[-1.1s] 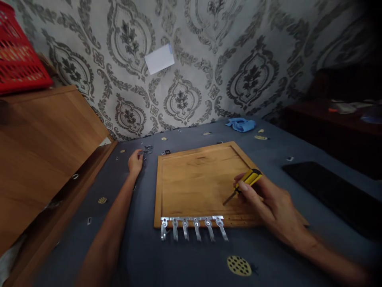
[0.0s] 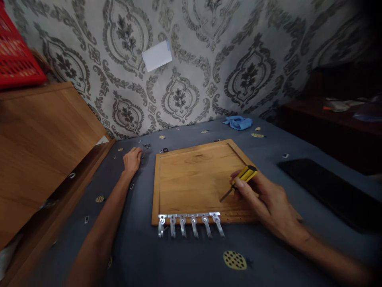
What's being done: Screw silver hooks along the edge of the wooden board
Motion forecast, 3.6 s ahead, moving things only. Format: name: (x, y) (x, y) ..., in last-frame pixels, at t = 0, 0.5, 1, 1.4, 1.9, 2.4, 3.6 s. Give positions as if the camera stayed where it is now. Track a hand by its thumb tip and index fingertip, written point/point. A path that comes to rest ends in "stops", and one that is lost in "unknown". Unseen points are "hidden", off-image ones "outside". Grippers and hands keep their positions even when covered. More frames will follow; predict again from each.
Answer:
yellow and black screwdriver: (239, 182) (239, 182) (239, 183) (242, 180) (283, 199) (247, 204) (247, 216)
silver metal hook: (142, 151) (145, 159) (160, 174) (213, 191) (252, 221) (252, 224) (246, 230)
left hand: (144, 153)/(142, 149) (144, 159)/(143, 157) (157, 169)/(153, 169) (186, 178)/(184, 174) (232, 210)/(228, 204) (231, 211)/(232, 209) (230, 236)/(227, 195)
right hand: (235, 178)/(232, 182) (234, 179)/(233, 185) (234, 180)/(232, 184) (238, 175)/(236, 183) (269, 178)/(268, 194) (234, 205)/(237, 211) (228, 212)/(239, 224)

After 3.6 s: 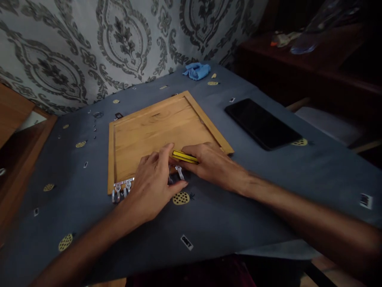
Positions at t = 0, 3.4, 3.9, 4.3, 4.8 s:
yellow and black screwdriver: (192, 159) hidden hidden (206, 160) (207, 159)
left hand: (180, 180)/(175, 146) (180, 181)/(175, 151) (181, 181)/(175, 151) (184, 184)/(173, 148) (179, 180)/(181, 154)

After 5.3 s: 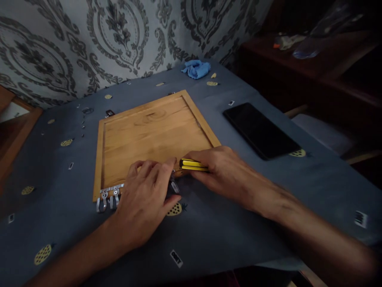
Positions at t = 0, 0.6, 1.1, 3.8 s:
silver metal hook: (174, 184) (184, 180) (183, 178) (171, 179)
left hand: (172, 188)/(177, 162) (179, 184)/(185, 156) (178, 185)/(179, 154) (169, 188)/(168, 156)
right hand: (194, 168)/(184, 172) (193, 163)/(192, 170) (198, 175)/(185, 176) (195, 170)/(187, 175)

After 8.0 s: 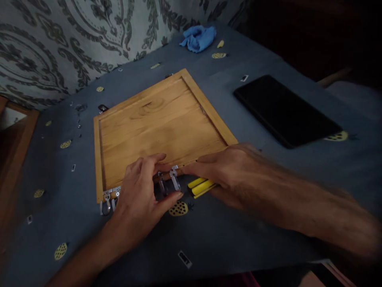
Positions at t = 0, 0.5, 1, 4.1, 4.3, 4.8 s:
yellow and black screwdriver: hidden (213, 189) (209, 194) (204, 185) (204, 183) (204, 181)
left hand: (174, 188)/(166, 158) (173, 189)/(167, 158) (170, 188)/(167, 160) (79, 138)/(76, 135) (82, 136)/(78, 133) (73, 138)/(71, 137)

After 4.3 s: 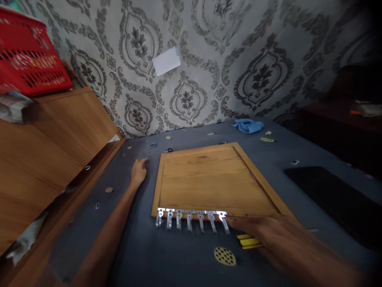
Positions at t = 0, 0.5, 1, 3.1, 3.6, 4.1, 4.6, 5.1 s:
yellow and black screwdriver: (257, 242) (257, 241) (257, 241) (255, 247) (254, 248) stops
small screw: hidden (141, 166) (140, 165) (150, 158) (217, 203) (223, 210) stops
left hand: (148, 161)/(146, 158) (142, 160)/(140, 159) (141, 161)/(139, 159) (150, 160)/(151, 160) (217, 203)/(214, 206) (223, 209)/(222, 213) stops
right hand: (265, 233)/(219, 222) (262, 232)/(222, 225) (262, 234)/(225, 226) (260, 240)/(233, 236) (255, 237)/(238, 243) (250, 236)/(237, 240) (252, 236)/(236, 240) (258, 239)/(254, 254)

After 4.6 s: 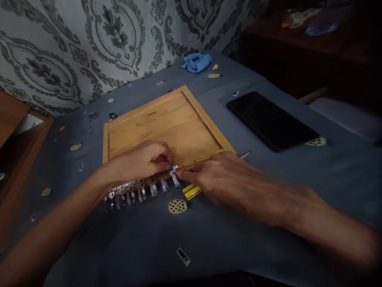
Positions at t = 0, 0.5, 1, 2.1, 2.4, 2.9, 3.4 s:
yellow and black screwdriver: (198, 189) (197, 189) hidden (200, 188) (202, 186) (208, 176) (268, 134)
left hand: (169, 164)/(170, 168) (170, 165)/(170, 167) (162, 168)/(163, 161) (172, 186)/(164, 153) (174, 186)/(164, 154) stops
right hand: (198, 179)/(185, 187) (202, 179)/(199, 193) unknown

